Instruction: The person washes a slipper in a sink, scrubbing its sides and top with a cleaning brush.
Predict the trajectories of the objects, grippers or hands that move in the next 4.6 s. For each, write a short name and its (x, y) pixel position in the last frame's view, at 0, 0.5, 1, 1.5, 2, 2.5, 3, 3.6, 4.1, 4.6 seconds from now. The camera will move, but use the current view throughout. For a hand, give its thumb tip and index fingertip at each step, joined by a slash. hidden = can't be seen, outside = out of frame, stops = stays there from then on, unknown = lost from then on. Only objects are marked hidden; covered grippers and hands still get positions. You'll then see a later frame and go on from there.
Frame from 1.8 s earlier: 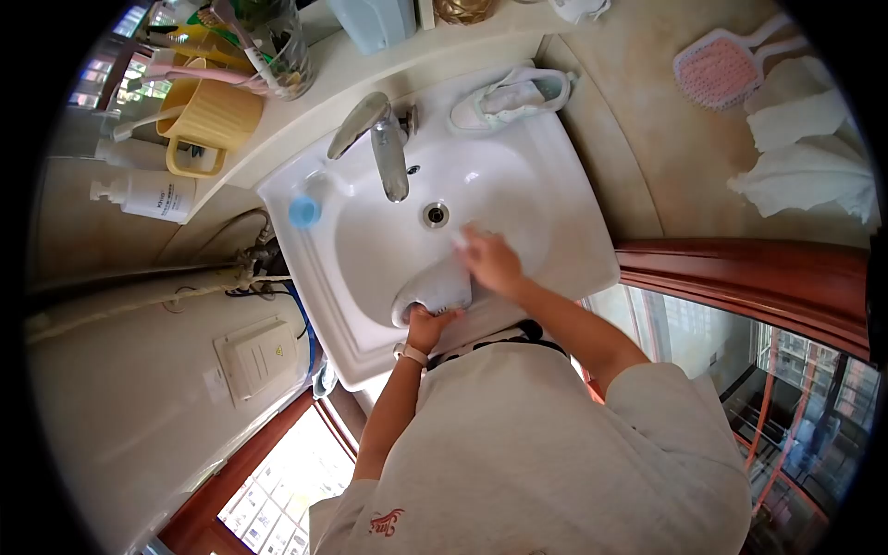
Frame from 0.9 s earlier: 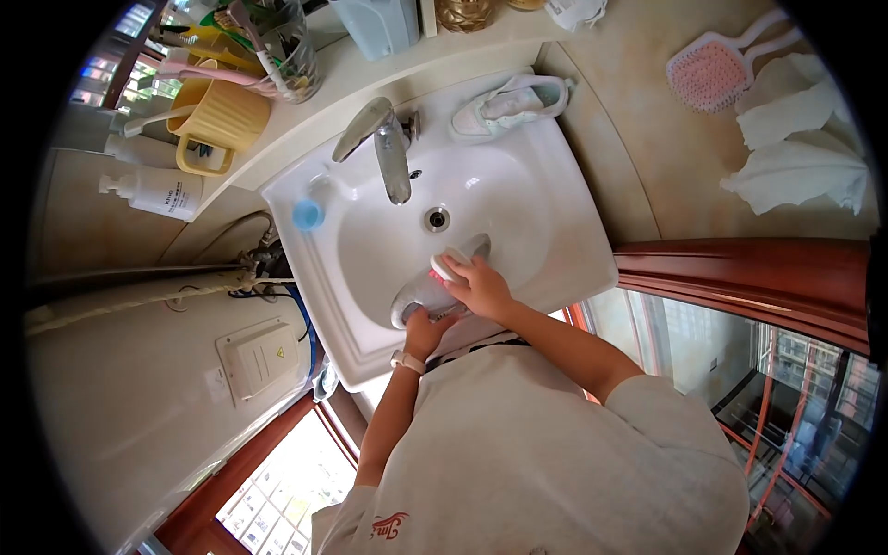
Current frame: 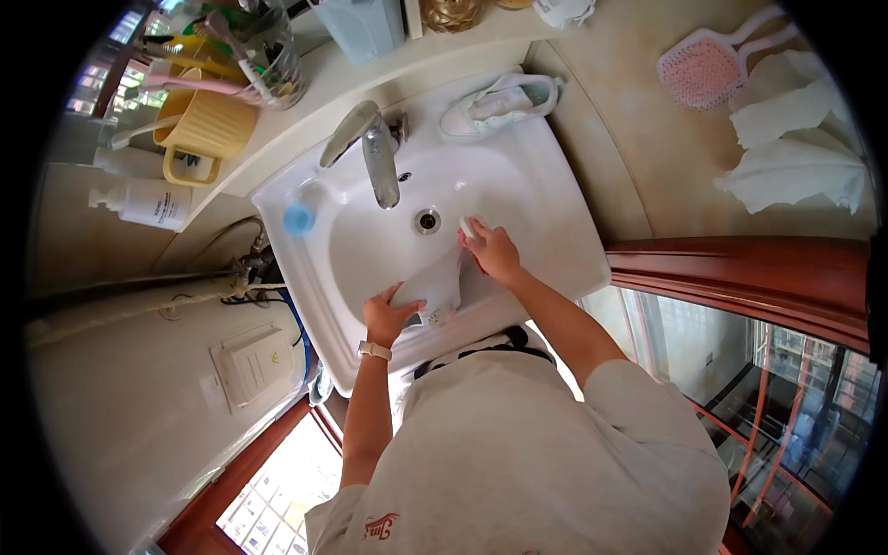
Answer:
red and white scrub brush: (469, 234) (454, 254) (440, 261) (458, 234) (410, 282) (451, 257) (454, 242) (443, 266) (438, 269) (450, 261)
right hand: (459, 245)/(462, 227) (454, 272)/(448, 244) (446, 278)/(440, 252) (453, 251)/(454, 229) (417, 300)/(411, 271) (444, 267)/(448, 244) (442, 249)/(446, 227) (439, 275)/(442, 254) (442, 280)/(443, 252) (446, 271)/(446, 245)

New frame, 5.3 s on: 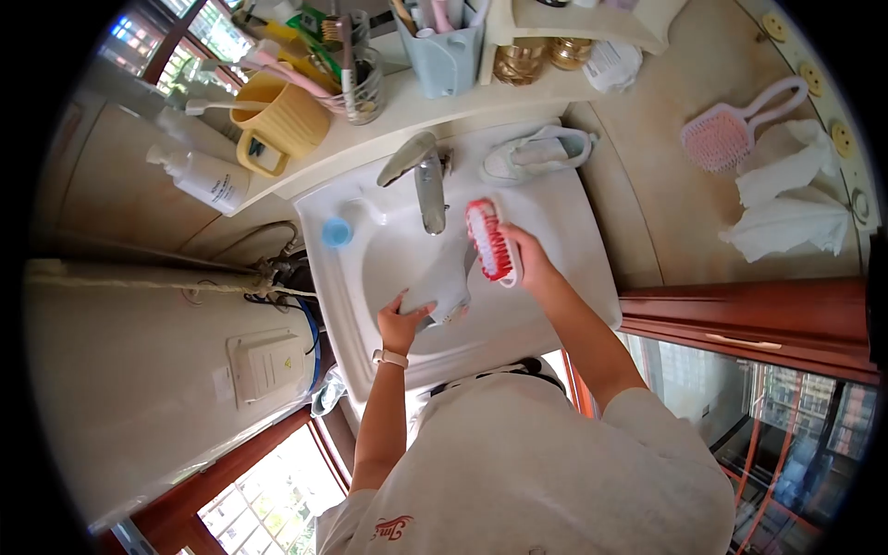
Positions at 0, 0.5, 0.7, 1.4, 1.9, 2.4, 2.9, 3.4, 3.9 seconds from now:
light gray slipper: (445, 279) (439, 274) (440, 264) (447, 255) (462, 247) (453, 237) (404, 289) (428, 302) (427, 308)
red and white scrub brush: (491, 241) (385, 214) (384, 195) (398, 186) (524, 244) (517, 285) (437, 262) (453, 252) (426, 250)
chrome faucet lever: (405, 158) (412, 152) (415, 148) (425, 145) (408, 156) stops
left hand: (433, 305)/(413, 289) (428, 292)/(409, 277) (426, 287)/(408, 273) (437, 277)/(417, 264) (444, 274)/(431, 255) (429, 261)/(420, 241) (394, 309)/(379, 297) (409, 308)/(405, 303) (408, 309)/(403, 309)
right hand: (500, 230)/(478, 225) (386, 210)/(368, 200) (382, 188)/(368, 186) (395, 174)/(387, 177) (537, 220)/(513, 218) (521, 266)/(506, 271) (429, 238)/(424, 251) (441, 236)/(437, 226) (421, 234)/(419, 230)

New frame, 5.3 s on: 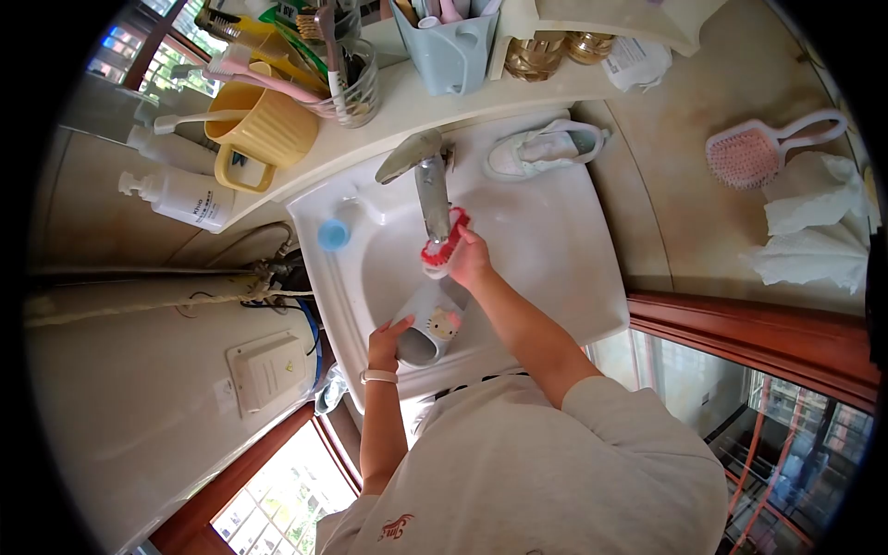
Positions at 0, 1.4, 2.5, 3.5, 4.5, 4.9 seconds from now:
light gray slipper: (433, 311) (474, 254) (439, 282) stops
red and white scrub brush: (445, 244) (415, 208) (466, 267) (453, 322) (461, 339) (484, 322)
small blue detergent cup: (333, 234) (333, 234) (333, 234) (413, 288) (430, 323) (363, 282)
left hand: (410, 317)/(405, 316) (451, 263)/(444, 240) (409, 302)/(389, 284) (402, 299)/(414, 266) (417, 337)/(433, 300) (385, 287)/(350, 272)
right hand: (456, 228)/(441, 219) (438, 222)/(409, 181) (463, 267)/(470, 244) (468, 303)/(445, 308) (474, 318)/(449, 323) (500, 303)/(464, 310)

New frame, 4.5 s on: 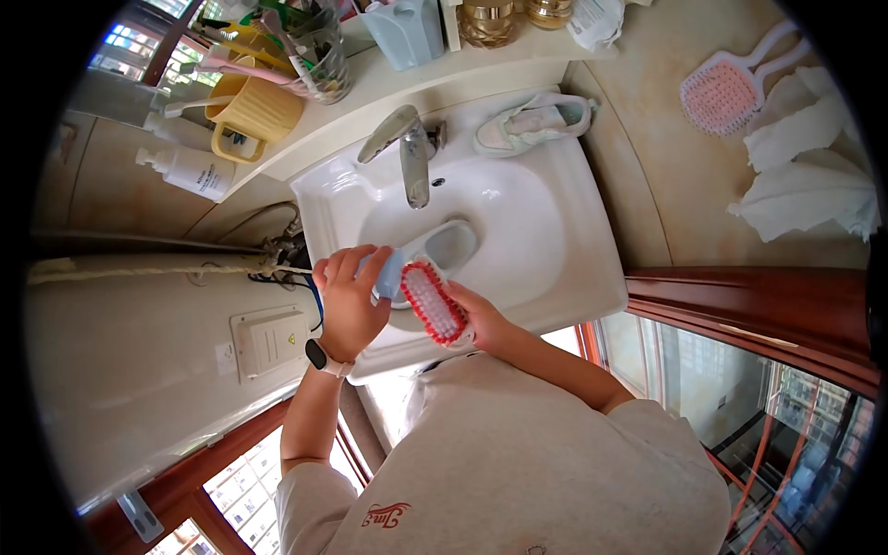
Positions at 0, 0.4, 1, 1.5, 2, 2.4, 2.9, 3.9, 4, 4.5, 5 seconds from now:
light gray slipper: (431, 254) (431, 254) (431, 254) (412, 256) (410, 258) (410, 258) (421, 251) (448, 274) (455, 274) (443, 281) (411, 275)
red and white scrub brush: (434, 302) (455, 284) (477, 259) (485, 269) (504, 268) (506, 271) (500, 264) (545, 249) (535, 241) (471, 258) (445, 254)
small blue detergent cup: (387, 273) (351, 250) (330, 217) (330, 217) (338, 219) (331, 216) stops
left hand: (383, 293)/(394, 254) (372, 256)/(342, 242) (383, 249)/(354, 227) (412, 289)/(398, 258) (336, 236)/(334, 204) (342, 221)/(313, 209) (415, 274)/(388, 244) (421, 321)/(418, 280) (433, 318)/(429, 277) (465, 315)/(450, 230) (435, 289)/(385, 245)
right hand: (446, 280)/(425, 287) (471, 265)/(436, 272) (498, 243)/(462, 242) (501, 254)/(479, 257) (520, 258)/(496, 258) (522, 260)/(498, 261) (515, 253)/(498, 255) (565, 243)/(539, 228) (559, 233)/(528, 224) (485, 246)/(463, 237) (447, 255)/(442, 229)

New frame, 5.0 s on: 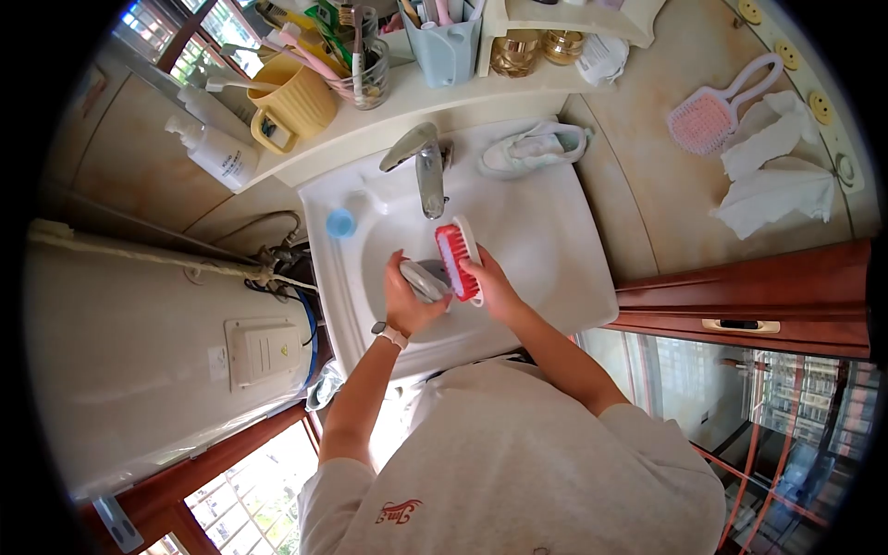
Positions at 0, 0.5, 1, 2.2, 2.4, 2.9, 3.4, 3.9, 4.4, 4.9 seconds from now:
light gray slipper: (427, 279) (433, 262) (432, 258) (456, 245) (409, 283) (404, 296) (411, 279) (412, 287) (411, 299) (412, 297)
red and white scrub brush: (459, 261) (454, 253) (452, 256) (430, 255) (452, 291) (429, 284) (409, 302) (423, 312) (438, 313) (440, 291)
left hand: (445, 296)/(400, 251) (465, 274)/(420, 237) (468, 269)/(441, 240) (471, 304)/(442, 266) (431, 299)/(390, 268) (417, 314)/(406, 301) (411, 318)/(407, 308) (431, 326)/(425, 316) (435, 318)/(426, 308) (435, 316)/(424, 307)
right hand: (463, 260)/(456, 238) (463, 281)/(450, 243) (465, 282)/(449, 245) (448, 286)/(436, 245) (459, 310)/(454, 275) (438, 295)/(431, 265) (413, 327)/(403, 294) (430, 337)/(420, 305) (444, 323)/(446, 294) (443, 311)/(446, 284)

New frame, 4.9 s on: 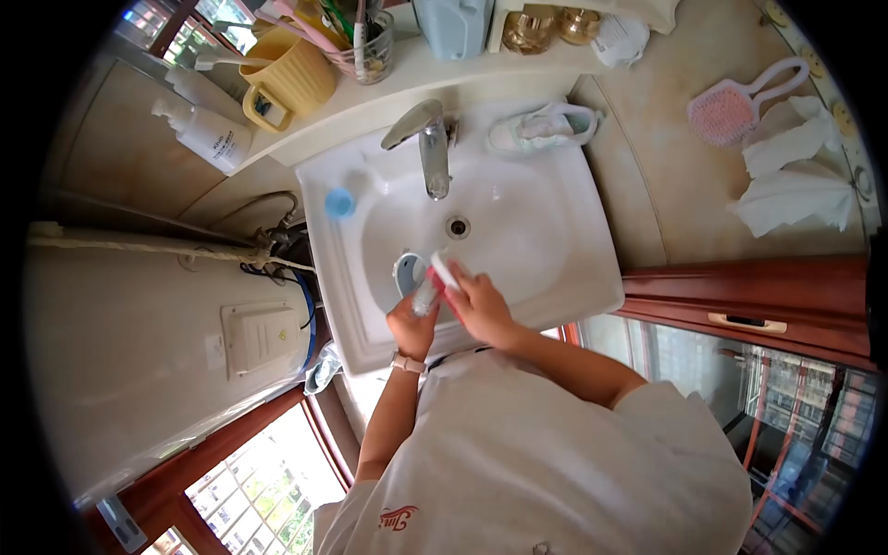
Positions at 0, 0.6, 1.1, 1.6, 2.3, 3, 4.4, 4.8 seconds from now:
light gray slipper: (415, 282) (409, 277) (417, 284) (408, 285) (409, 268) (427, 296) (466, 241) (456, 238)
red and white scrub brush: (444, 275) (439, 288) (439, 263) (385, 332) (402, 290) (446, 268) (487, 241) (470, 231)
left hand: (439, 301)/(427, 291) (430, 291)/(419, 283) (429, 313)/(418, 301) (399, 326)/(393, 319) (408, 316)/(403, 308) (438, 329)/(431, 313) (457, 246)/(433, 211) (457, 240)/(441, 216)
right hand: (447, 297)/(450, 268) (441, 294)/(443, 266) (443, 273)/(445, 250) (398, 348)/(378, 318) (411, 312)/(400, 281) (446, 275)/(453, 253) (487, 239)/(492, 226) (468, 250)/(470, 229)

